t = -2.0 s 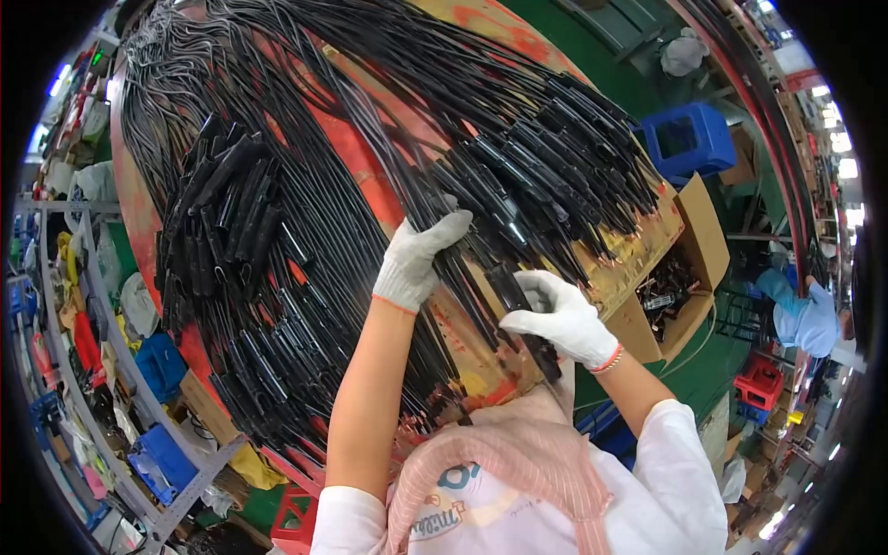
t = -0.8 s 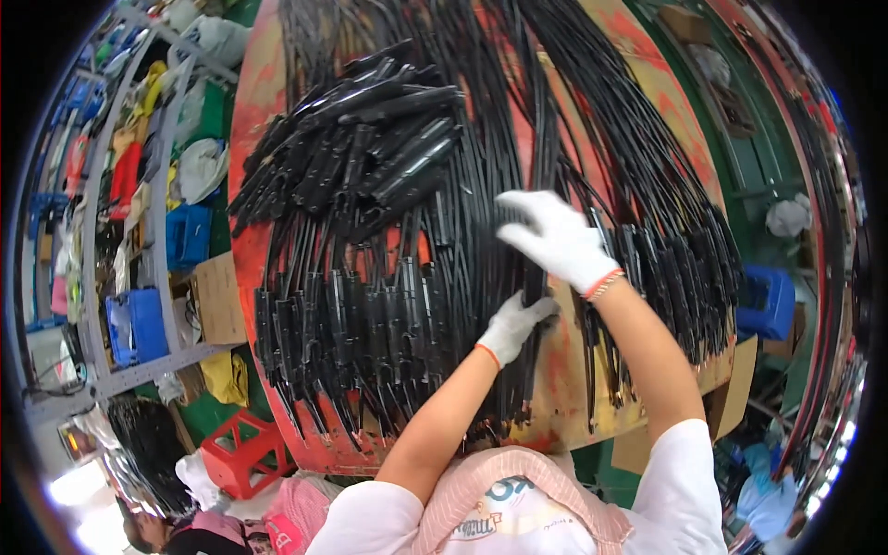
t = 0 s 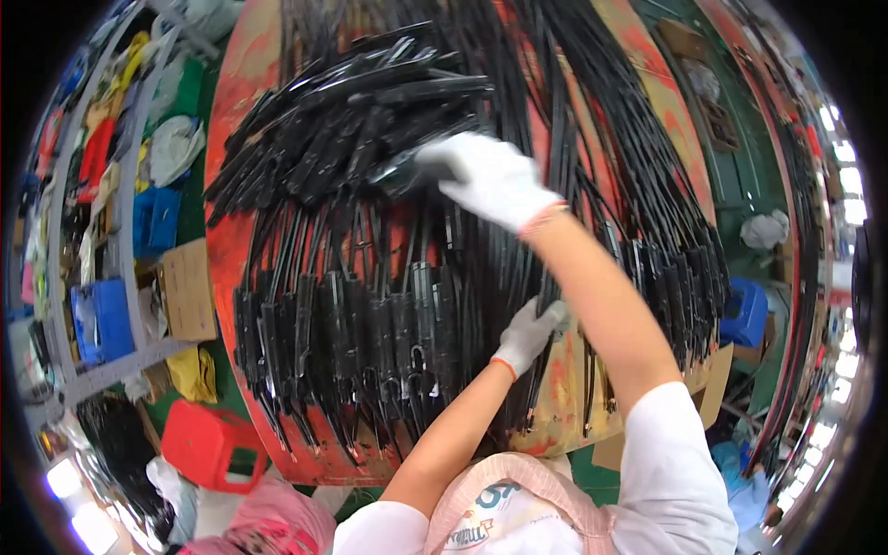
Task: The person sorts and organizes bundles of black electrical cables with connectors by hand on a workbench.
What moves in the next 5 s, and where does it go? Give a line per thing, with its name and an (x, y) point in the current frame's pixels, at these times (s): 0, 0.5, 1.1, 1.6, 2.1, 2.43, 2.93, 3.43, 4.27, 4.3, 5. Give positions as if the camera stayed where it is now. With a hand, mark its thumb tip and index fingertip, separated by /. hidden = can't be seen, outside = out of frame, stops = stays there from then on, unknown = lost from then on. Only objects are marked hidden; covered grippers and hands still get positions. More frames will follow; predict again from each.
bunch of black cables: (552, 284) (537, 300) (659, 309) (641, 308) (641, 307) (647, 312) (636, 311) (601, 322) (574, 323) (578, 330) (569, 329)
pair of black plastic sleeves: (413, 169) (588, 265) (683, 468) (705, 483) (655, 471) (663, 481) (683, 467) (671, 337) (584, 466) (581, 469) (614, 405)
left hand: (559, 304)/(561, 302) (557, 305)/(558, 300) (687, 275)/(683, 278) (665, 273)/(667, 270) (669, 267)/(668, 268) (681, 264)/(680, 272) (666, 268)/(664, 275) (630, 295)/(624, 290) (580, 277)/(604, 294) (581, 277)/(606, 293) (589, 294)/(594, 295)
right hand: (450, 182)/(430, 158) (546, 272)/(555, 235) (652, 479)/(665, 455) (671, 484)/(692, 459) (622, 471)/(637, 450) (629, 488)/(647, 464) (643, 472)/(669, 442) (646, 344)/(653, 314) (564, 449)/(576, 430) (559, 450)/(571, 432) (576, 390)/(603, 362)

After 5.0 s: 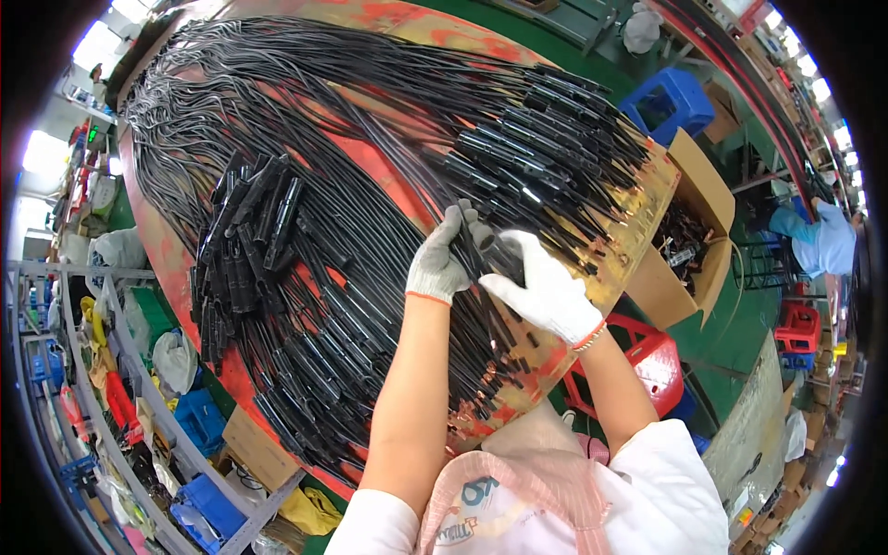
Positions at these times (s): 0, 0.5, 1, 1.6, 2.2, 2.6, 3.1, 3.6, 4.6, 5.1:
bunch of black cables: (465, 243) (466, 232) (468, 238) (438, 239) (408, 209) (446, 272) (440, 278) (464, 254) (446, 272) (439, 264)
pair of black plastic sleeves: (505, 259) (624, 339) (571, 296) (488, 174) hidden hidden hidden hidden hidden hidden
pair of black plastic sleeves: hidden hidden hidden hidden (300, 216) (336, 207) (357, 210) (576, 388) (509, 285) (469, 201)
left hand: (449, 206)/(460, 204) (461, 188)/(467, 182) (472, 200)/(473, 195) (455, 218)/(457, 213) (446, 293)/(460, 275) (449, 280)/(460, 271) (439, 281)/(450, 275) (462, 236)/(467, 232) (454, 262)/(460, 261) (445, 253)/(448, 249)
right hand: (490, 278)/(507, 240) (612, 362)/(623, 327) (564, 319)/(575, 280) (501, 185)/(505, 158) (293, 199)/(316, 189) (334, 227)/(326, 234) (343, 240)/(337, 200) (557, 410)/(576, 379) (490, 283)/(497, 270) (465, 212)/(482, 182)

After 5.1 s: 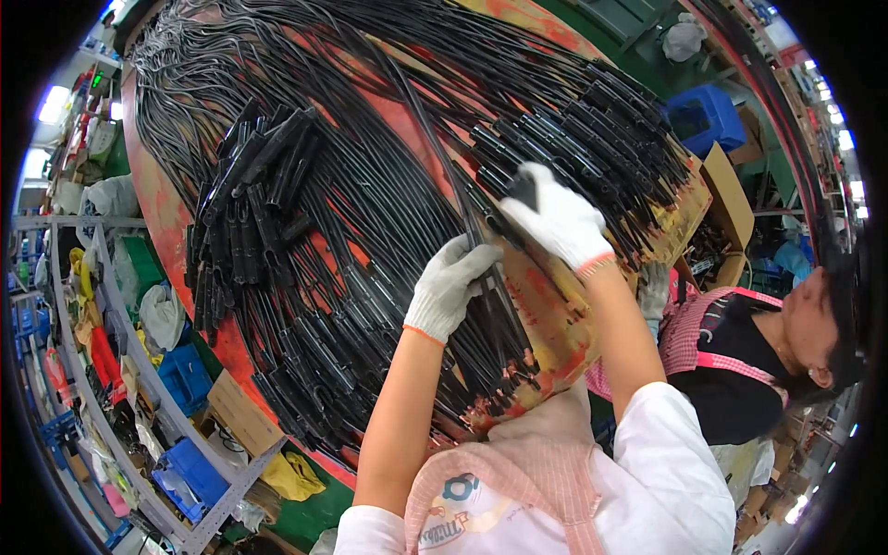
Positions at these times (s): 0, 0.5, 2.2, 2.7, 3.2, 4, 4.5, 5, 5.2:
bunch of black cables: (481, 257) (521, 242) (488, 295) (487, 266) (524, 262) (503, 232) hidden hidden hidden
pair of black plastic sleeves: (519, 191) (613, 382) hidden hidden hidden hidden hidden hidden hidden
black plastic sleeve: hidden hidden (311, 223) (571, 330) (597, 409) (561, 306) (496, 174) hidden hidden
left hand: (492, 247)/(492, 241) (526, 215)/(526, 212) (478, 282)/(487, 271) (490, 256)/(496, 245) (502, 231)/(510, 221) (491, 186)/(507, 192) (458, 306)/(459, 287) (398, 525)/(397, 516) (416, 511)/(415, 504)
right hand: (515, 204)/(534, 174) (592, 399)/(606, 363) (331, 227)/(326, 208) (559, 294)/(561, 261) (574, 408)/(582, 368) (538, 264)/(532, 242) (478, 185)/(484, 159) (462, 303)/(465, 254) (475, 314)/(491, 267)

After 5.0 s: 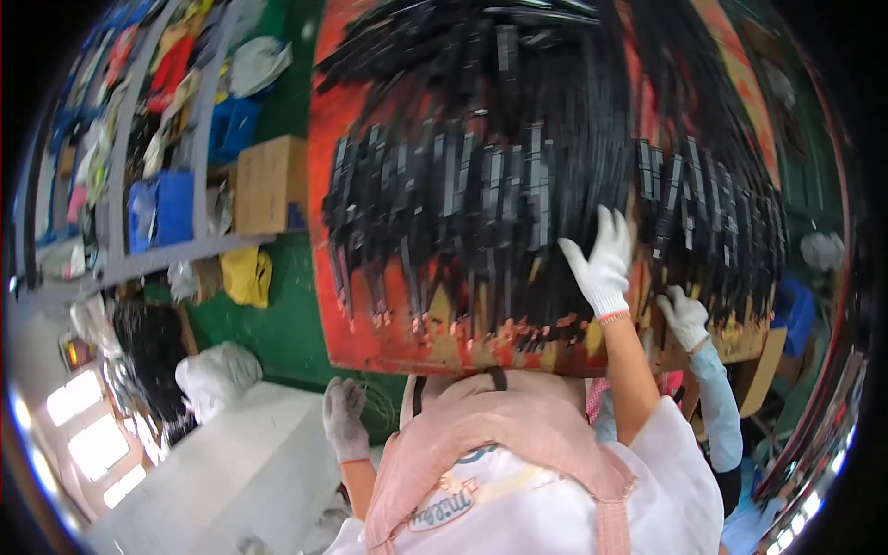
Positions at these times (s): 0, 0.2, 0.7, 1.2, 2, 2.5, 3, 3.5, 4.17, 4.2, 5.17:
bundle of sleeved black cables: (444, 187) (444, 187) (444, 187) (444, 187) (434, 196) (428, 202) (437, 205) (428, 204) (435, 209) (436, 206) (434, 199)
bunch of black cables: hidden hidden hidden hidden (600, 226) (600, 226) (600, 226) (600, 226) (606, 226) (607, 221) (623, 205)
left hand: (336, 387)/(339, 378) (354, 387)/(355, 381) (311, 400)/(316, 399) (244, 336)/(248, 338) (319, 106)/(335, 101) (502, 168)/(539, 162) (527, 219)/(546, 198) (488, 213)/(517, 200) (511, 232)/(513, 208) (512, 229)/(513, 205) (522, 237)/(516, 215)
right hand: (571, 240)/(606, 208) (568, 258)/(609, 235) (591, 259)/(633, 259) (484, 266)/(544, 266) (477, 276)/(530, 269) (485, 298)/(509, 280) (486, 262)/(526, 264) (489, 233)/(513, 243) (573, 210)/(624, 243) (574, 207)/(623, 241) (603, 216)/(605, 240)

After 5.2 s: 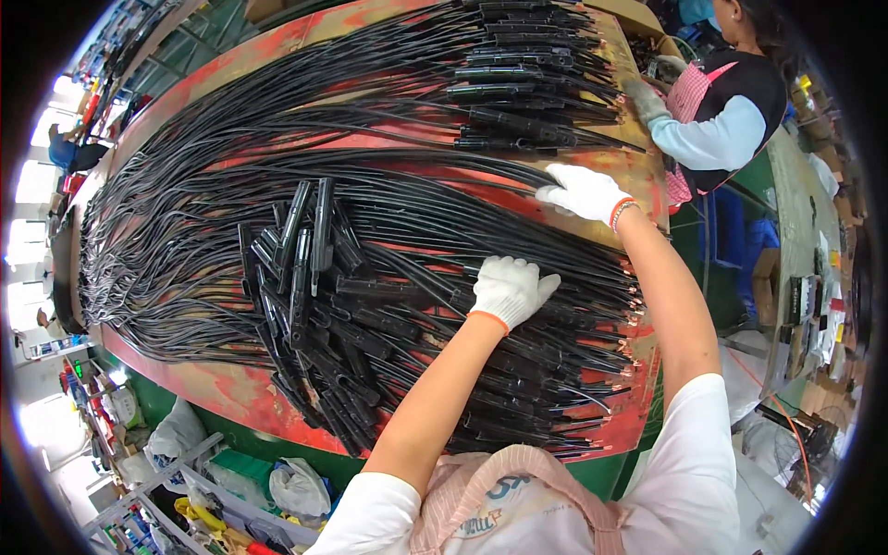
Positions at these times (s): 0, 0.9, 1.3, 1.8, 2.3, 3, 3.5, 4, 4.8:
bundle of sleeved black cables: (516, 361) hidden hidden (506, 381) stops
bunch of black cables: (527, 175) (515, 215) (519, 222) (509, 239) (516, 273) (516, 248) (521, 247) (515, 261) (515, 271)
pair of black plastic sleeves: (323, 225) (323, 225) (344, 220) (342, 242) (683, 379) (680, 328) (693, 300) (543, 221) (711, 298)
left hand: (554, 278)/(527, 279) (546, 232)/(550, 218) (536, 236)/(531, 224) (538, 241)/(534, 236) (505, 230)/(507, 238) (476, 208)/(484, 196) (485, 203)/(490, 193) (500, 222)/(506, 211) (488, 230)/(497, 216)
right hand: (537, 197)/(554, 193) (353, 207)/(390, 181) (317, 215)/(331, 208) (333, 253)/(348, 181) (673, 371)/(687, 356) (677, 344)/(691, 316) (709, 306)/(706, 278) (564, 233)/(559, 208) (701, 312)/(711, 281)

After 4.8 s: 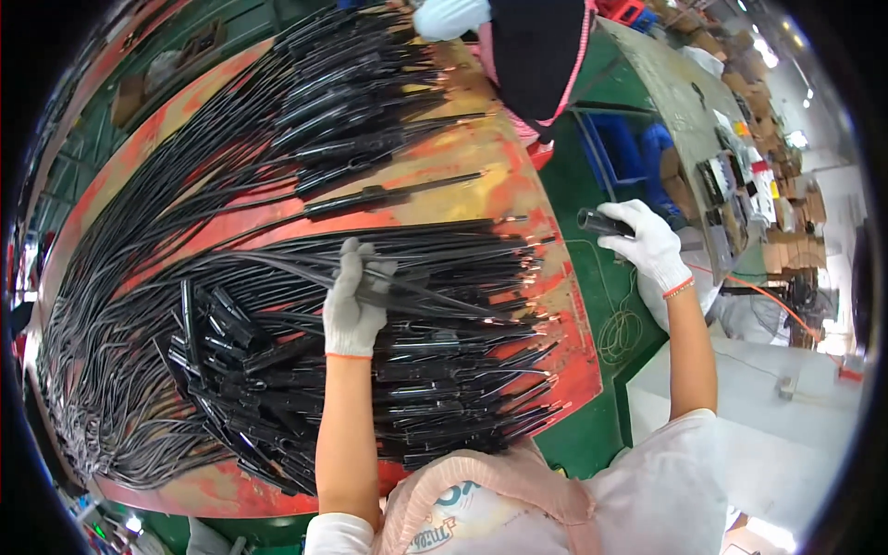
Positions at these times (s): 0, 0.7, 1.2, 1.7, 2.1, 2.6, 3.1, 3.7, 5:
bunch of black cables: (388, 284) (395, 285) (391, 272) (382, 274) (374, 275) (365, 276) (384, 252) (394, 252) (381, 267)
pair of black plastic sleeves: (606, 223) (464, 250) (336, 184) hidden hidden hidden hidden hidden hidden
pair of black plastic sleeves: hidden hidden (251, 307) (259, 305) (238, 290) (225, 238) (623, 243) (497, 244) (602, 252)
left hand: (350, 256)/(357, 240) (361, 248)/(365, 236) (389, 250)/(395, 243) (423, 266)/(417, 240) (414, 269)/(414, 244) (382, 258)/(385, 244) (323, 224)/(333, 206) (350, 219)/(352, 206) (332, 235)/(341, 219)
right hand: (601, 241)/(599, 207) (463, 268)/(450, 233) (329, 191)/(314, 168) (236, 318)/(223, 297) (213, 332)/(207, 315) (210, 274)/(204, 201) (625, 265)/(628, 225) (517, 251)/(492, 215) (599, 272)/(600, 236)

